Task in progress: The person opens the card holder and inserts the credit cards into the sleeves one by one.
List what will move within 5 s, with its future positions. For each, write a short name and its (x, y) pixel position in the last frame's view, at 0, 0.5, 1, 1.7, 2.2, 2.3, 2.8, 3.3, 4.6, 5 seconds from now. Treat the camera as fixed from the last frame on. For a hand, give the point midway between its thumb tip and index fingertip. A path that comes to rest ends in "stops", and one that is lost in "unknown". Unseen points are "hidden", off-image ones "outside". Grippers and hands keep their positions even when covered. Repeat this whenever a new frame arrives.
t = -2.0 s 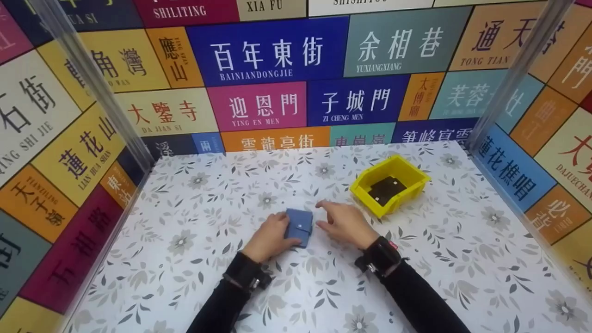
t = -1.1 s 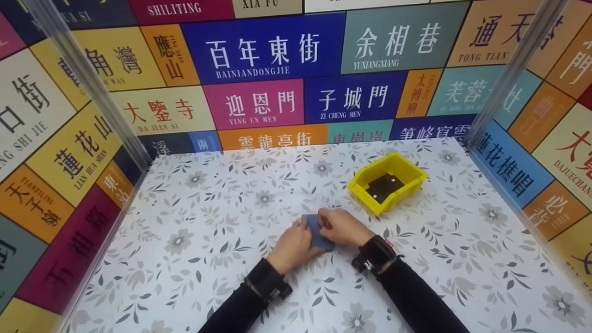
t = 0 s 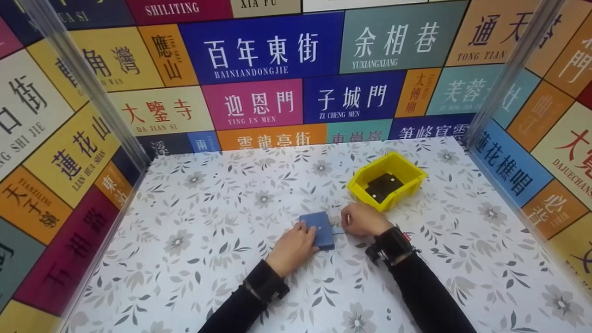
blue card holder: (318, 230) (317, 229) (305, 231) (315, 232) stops
black credit card: hidden hidden hidden hidden hidden hidden hidden (374, 186) (388, 154) (404, 153)
left hand: (322, 233) (325, 228) (295, 224) (302, 230) stops
right hand: (352, 224) (352, 224) (352, 225) (364, 222) (372, 172) (384, 162) (386, 182) (385, 185) (394, 142) (418, 136)

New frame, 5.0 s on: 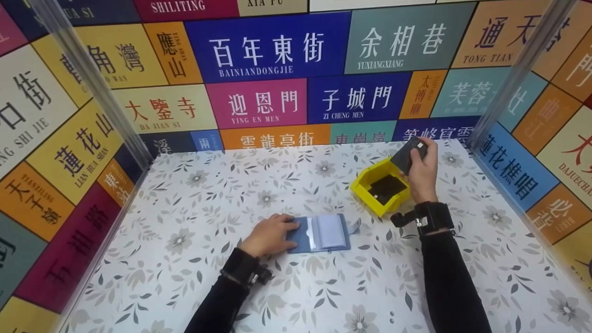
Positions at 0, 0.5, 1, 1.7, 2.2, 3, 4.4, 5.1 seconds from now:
black credit card: (409, 154) (393, 170) (388, 175) (309, 211) (299, 213) (292, 210) (312, 231) (325, 231)
left hand: (305, 229) (305, 229) (305, 230) (313, 205) (302, 201) (292, 200) (314, 218) (326, 219)
right hand: (423, 138) (407, 150) (403, 155) (317, 191) (311, 197) (342, 225) stops

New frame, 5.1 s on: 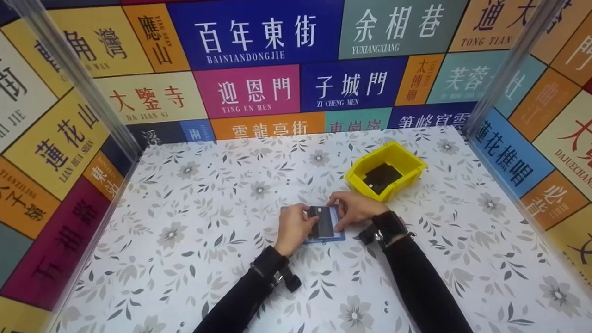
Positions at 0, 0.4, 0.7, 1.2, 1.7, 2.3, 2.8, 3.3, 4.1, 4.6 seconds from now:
left hand: (321, 210) (323, 214) (325, 216) (322, 223) (307, 223) stops
right hand: (337, 215) (337, 215) (338, 216) (337, 216) (335, 214) (330, 211) (330, 211) (335, 214) (328, 212) (326, 210)

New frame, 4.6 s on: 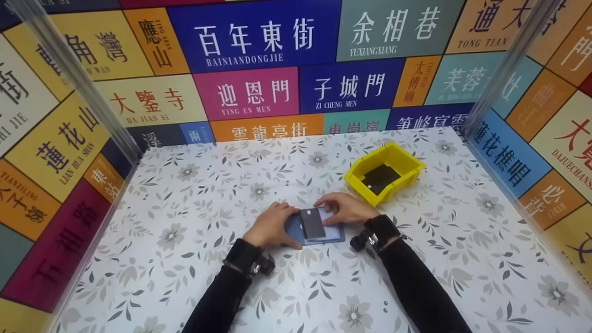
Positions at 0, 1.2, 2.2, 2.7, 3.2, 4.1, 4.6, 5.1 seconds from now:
black credit card: (312, 223) (295, 227) stops
black credit card: hidden hidden (374, 177) (373, 175) (379, 158) (400, 157) (361, 168) (316, 211)
right hand: (325, 211) (309, 220) (386, 178) (380, 172) (386, 147) (411, 142) (370, 152) (320, 195)

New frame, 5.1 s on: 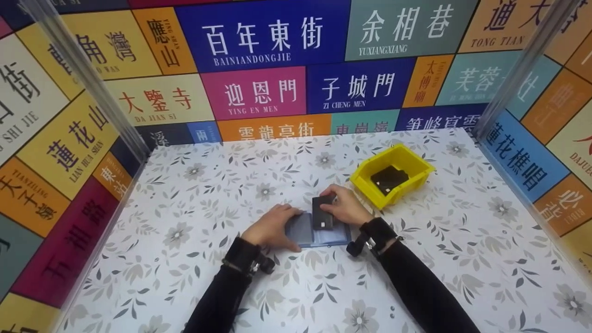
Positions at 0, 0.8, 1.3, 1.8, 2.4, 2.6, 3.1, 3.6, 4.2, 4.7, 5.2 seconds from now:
black credit card: (322, 213) (318, 226) (321, 228) (316, 222) (314, 227) (311, 227) (302, 229) stops
right hand: (327, 196) (321, 212) (324, 213) (321, 208) (317, 210) (317, 210) (315, 213) (310, 215) (316, 216) (334, 201) (386, 153)

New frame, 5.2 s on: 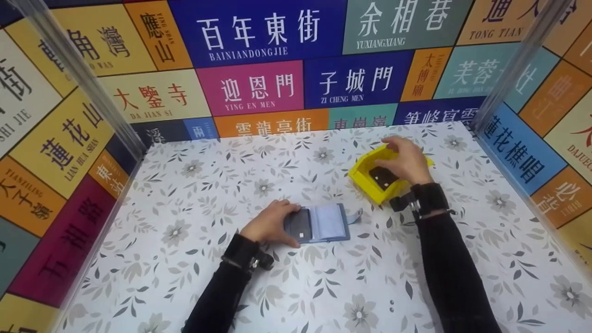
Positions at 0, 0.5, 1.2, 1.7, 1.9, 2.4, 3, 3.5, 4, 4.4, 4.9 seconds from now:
black credit card: hidden hidden (381, 169) (387, 164) (390, 162) (398, 157) (388, 163) (314, 192) (299, 195) (291, 186) (295, 188)
left hand: (306, 223) (306, 222) (306, 222) (306, 222) (306, 222) (306, 222) (308, 217) (315, 193) (308, 186) (299, 179) (301, 183)
right hand: (384, 148) (392, 160) (386, 169) (386, 152) (393, 146) (413, 142) (401, 147) (324, 177) (319, 184) (330, 205) (336, 216)

